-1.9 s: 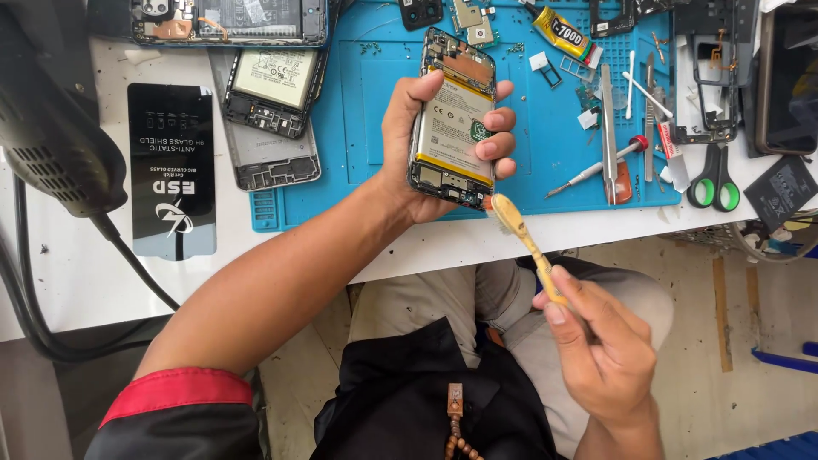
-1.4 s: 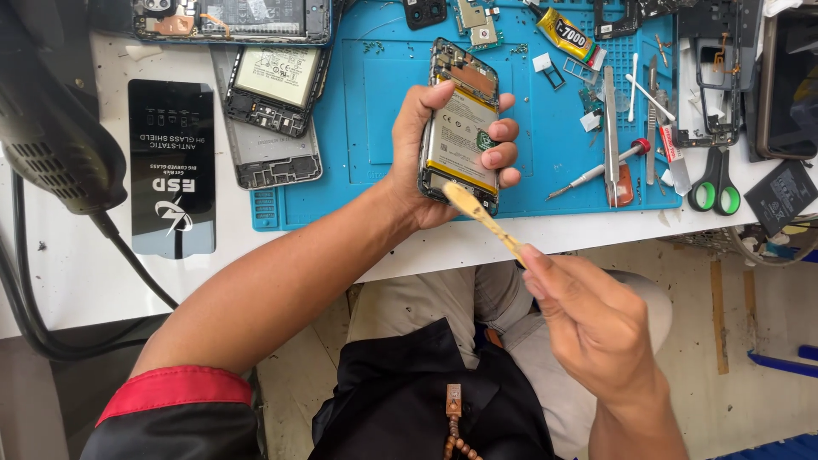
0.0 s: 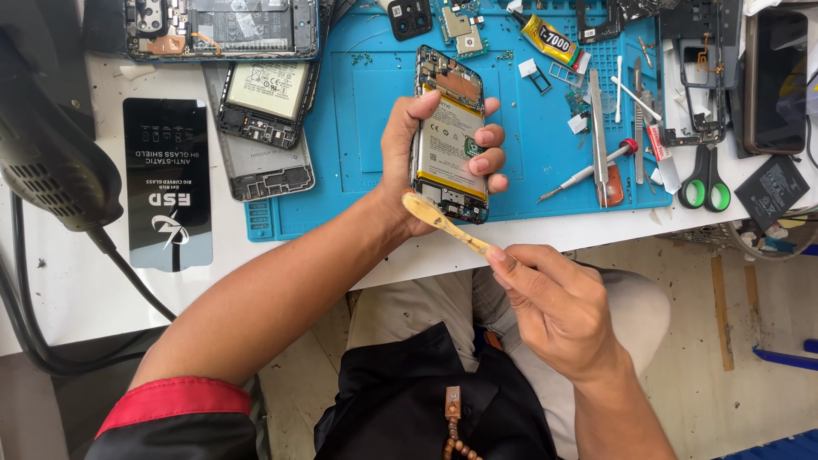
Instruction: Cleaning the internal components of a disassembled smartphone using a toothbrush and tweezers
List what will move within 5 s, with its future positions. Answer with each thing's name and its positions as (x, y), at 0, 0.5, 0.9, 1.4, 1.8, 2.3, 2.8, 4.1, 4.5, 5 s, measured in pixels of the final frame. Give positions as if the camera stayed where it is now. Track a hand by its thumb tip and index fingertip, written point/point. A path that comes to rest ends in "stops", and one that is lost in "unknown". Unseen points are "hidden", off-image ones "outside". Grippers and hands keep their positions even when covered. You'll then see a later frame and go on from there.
opened smartphone with yellow-edged battery: (450, 134) (451, 132) (451, 133) (459, 140) (457, 134) (462, 134) (469, 138) (459, 128) (451, 126) (450, 125)
yellowish toothbrush: (465, 238) (512, 244) (512, 245) (470, 248) (517, 246) (507, 248) (504, 257) (529, 258) (509, 254) (509, 248)
left hand: (436, 98)/(493, 106) (441, 98)/(497, 104) (440, 104)/(493, 104) (449, 111)/(498, 114) (448, 104)/(497, 107) (454, 111)/(507, 100) (462, 116)/(517, 107) (454, 120)/(504, 101) (445, 113)/(496, 97) (444, 114)/(494, 91)
right hand: (505, 270)/(494, 249) (536, 290)/(534, 259) (535, 288)/(532, 260) (511, 286)/(503, 263) (544, 287)/(541, 268) (545, 283)/(534, 260) (533, 294)/(535, 254) (551, 293)/(535, 276) (529, 283)/(523, 256) (528, 279)/(521, 253)

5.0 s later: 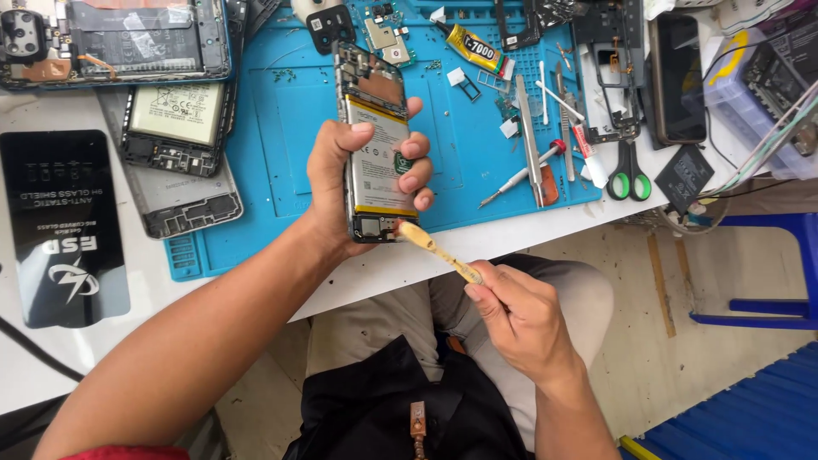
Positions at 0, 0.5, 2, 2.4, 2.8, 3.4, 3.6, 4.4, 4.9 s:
yellowish toothbrush: (451, 261) (452, 259) (441, 263) (441, 262) (421, 269) (452, 260) (438, 267) (454, 262) (421, 277)
left hand: (367, 134)/(418, 106) (368, 132)/(421, 103) (371, 130)/(416, 100) (360, 123)/(404, 96) (364, 125)/(409, 101) (366, 131)/(409, 92) (366, 130)/(412, 94) (365, 124)/(407, 97) (373, 130)/(416, 100)
right hand: (472, 291)/(464, 265) (474, 289)/(463, 271) (453, 307)/(444, 283) (453, 302)/(444, 280) (436, 312)/(428, 287) (463, 298)/(451, 277) (449, 307)/(435, 284) (459, 297)/(448, 278) (428, 319)/(423, 289)

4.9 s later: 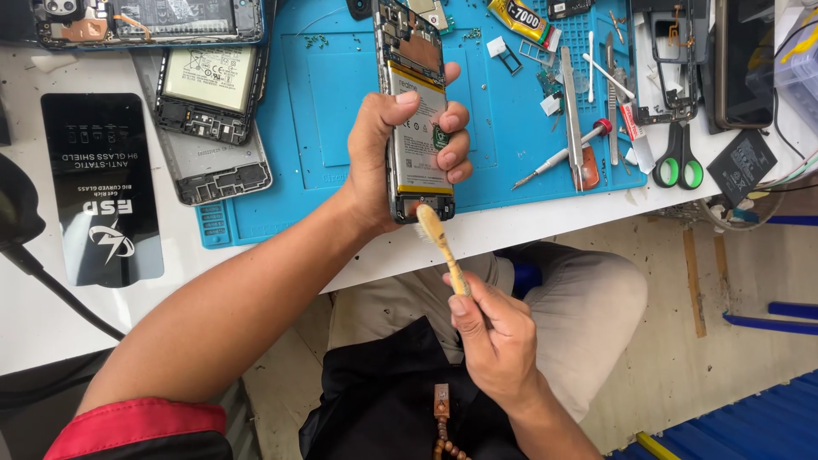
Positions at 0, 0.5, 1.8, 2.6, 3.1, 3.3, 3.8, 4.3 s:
opened smartphone with yellow-edged battery: (414, 112) (407, 111) (408, 109) (407, 110) (412, 117) (424, 125) (427, 128) (430, 127)
yellowish toothbrush: (450, 259) (471, 250) (474, 246) (483, 255) (495, 256) (502, 262) (471, 277) (458, 266)
left hand: (409, 102)/(455, 70) (397, 89)/(449, 75) (391, 82)/(455, 78) (390, 81)/(470, 75) (396, 86)/(481, 83) (407, 98)/(501, 98) (414, 105)/(504, 107) (423, 105)/(498, 111)
right hand: (456, 303)/(451, 272) (477, 286)/(471, 260) (477, 287)/(472, 261) (487, 297)/(482, 272) (499, 297)/(499, 267) (504, 300)/(498, 273) (484, 310)/(484, 281) (474, 297)/(472, 272)

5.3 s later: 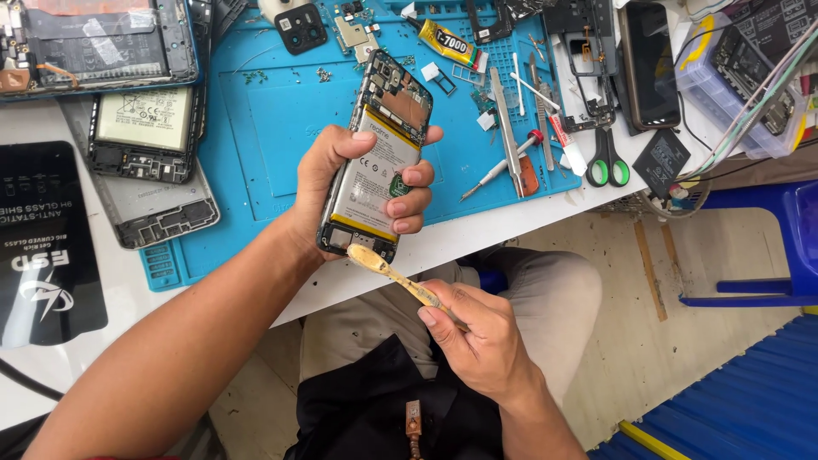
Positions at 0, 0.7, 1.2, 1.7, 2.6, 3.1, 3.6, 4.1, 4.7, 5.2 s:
opened smartphone with yellow-edged battery: (376, 157) (376, 156) (375, 154) (379, 156) (367, 148) (359, 143) (359, 143) (353, 141) stops
yellowish toothbrush: (408, 285) (408, 283) (405, 280) (408, 282) (416, 275) (429, 272) (418, 272) (399, 270) (417, 263) (424, 266)
left hand: (367, 141)/(436, 133) (370, 142)/(438, 133) (368, 140)/(436, 131) (371, 141)/(438, 132) (362, 128)/(422, 127) (352, 117)/(413, 118) (353, 117)/(413, 119) (336, 117)/(396, 108) stops
right hand: (428, 311)/(420, 287) (426, 310)/(419, 287) (423, 307)/(417, 284) (426, 307)/(419, 286) (427, 308)/(425, 280) (438, 304)/(436, 275) (429, 304)/(424, 278) (412, 304)/(412, 275) (428, 298)/(424, 271) (433, 298)/(425, 279)

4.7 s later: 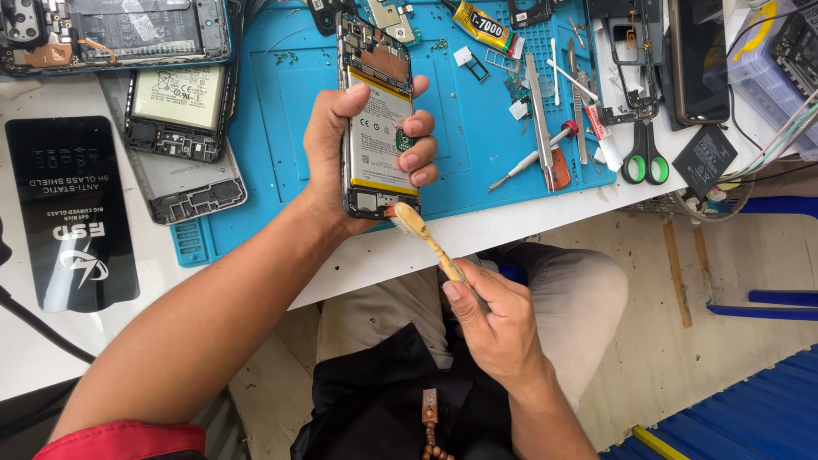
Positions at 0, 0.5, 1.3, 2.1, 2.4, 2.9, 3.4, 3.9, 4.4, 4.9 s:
yellowish toothbrush: (440, 253) (446, 256) (446, 247) (454, 244) (423, 252) (413, 256) stops
left hand: (360, 94)/(422, 85) (362, 94)/(424, 86) (348, 87)/(408, 83) (354, 91)/(409, 91) (356, 90)/(425, 90) (366, 94)/(434, 95) stops
right hand: (449, 289)/(447, 261) (455, 289)/(447, 270) (453, 284)/(447, 259) (457, 285)/(451, 259) (432, 291)/(427, 264) (427, 289)/(421, 271) stops

